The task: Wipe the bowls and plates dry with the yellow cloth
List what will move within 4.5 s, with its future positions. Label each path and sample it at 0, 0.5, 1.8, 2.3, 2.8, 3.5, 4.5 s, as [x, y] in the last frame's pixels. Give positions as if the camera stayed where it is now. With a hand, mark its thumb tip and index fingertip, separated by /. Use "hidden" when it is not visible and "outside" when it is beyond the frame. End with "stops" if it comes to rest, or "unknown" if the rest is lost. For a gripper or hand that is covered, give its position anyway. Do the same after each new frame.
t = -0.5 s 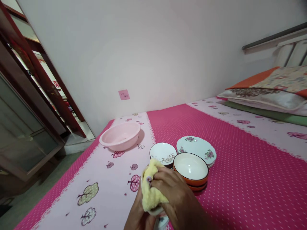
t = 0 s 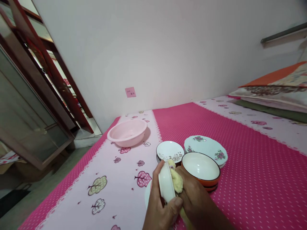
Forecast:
yellow cloth: [177, 180] [185, 202] [157, 191] [176, 199] [168, 196] [159, 193] [176, 202]
white square bear dish: [166, 183] [163, 185] [149, 177] [158, 185] [148, 185] [148, 179] [155, 187]
left hand: [179, 196]/[163, 161] [172, 196]/[158, 161] [147, 183]/[151, 164] [168, 198]/[151, 163] [128, 184]/[141, 171] [141, 185]/[149, 175] [155, 186]/[154, 164]
right hand: [174, 182]/[165, 174] [176, 179]/[165, 170] [167, 199]/[150, 174] [176, 208]/[168, 200] unknown

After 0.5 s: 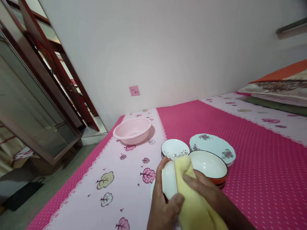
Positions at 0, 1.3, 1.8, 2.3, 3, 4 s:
yellow cloth: [192, 198] [163, 187] [183, 194] [175, 192] [165, 189] [183, 197]
white square bear dish: [170, 180] [156, 173] [164, 181] [154, 180] [155, 175] [162, 183]
left hand: [180, 192]/[164, 158] [154, 178]/[157, 161] [175, 193]/[158, 159] [135, 179]/[148, 167] [147, 180]/[155, 171] [163, 181]/[160, 160]
right hand: [183, 175]/[171, 167] [173, 194]/[157, 170] [183, 203]/[175, 195] unknown

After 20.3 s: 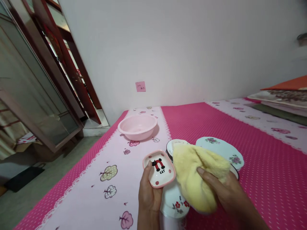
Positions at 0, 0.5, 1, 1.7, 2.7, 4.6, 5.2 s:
yellow cloth: [198, 172] [173, 165] [176, 172] [169, 173] [180, 177] hidden [178, 183]
pink square cat dish: [159, 169] [162, 171] [168, 178] [151, 175] [169, 176] [168, 174] [174, 177]
left hand: [151, 161]/[152, 156] [151, 158]/[160, 153] [160, 160]/[172, 157] [153, 161]/[151, 157] [160, 162]/[173, 156] [152, 164]/[167, 159] [165, 164]/[177, 160]
right hand: [197, 164]/[195, 157] [181, 179]/[175, 157] [176, 175]/[171, 165] [187, 180]/[180, 177] [184, 180]/[176, 163] unknown

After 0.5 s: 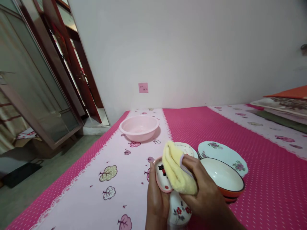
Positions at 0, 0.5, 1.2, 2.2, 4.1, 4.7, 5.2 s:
yellow cloth: [177, 169] [181, 176] [172, 177] [184, 182] hidden [182, 187] [192, 190]
pink square cat dish: [165, 174] [171, 182] [153, 178] [173, 179] [172, 177] [179, 181] [178, 175]
left hand: [153, 160]/[164, 156] [163, 163]/[176, 160] [157, 163]/[153, 159] [163, 164]/[178, 160] [156, 166]/[171, 162] [169, 167]/[182, 164] [183, 176]/[180, 159]
right hand: [186, 184]/[180, 161] [180, 179]/[174, 169] [191, 185]/[183, 181] [188, 185]/[180, 166] unknown

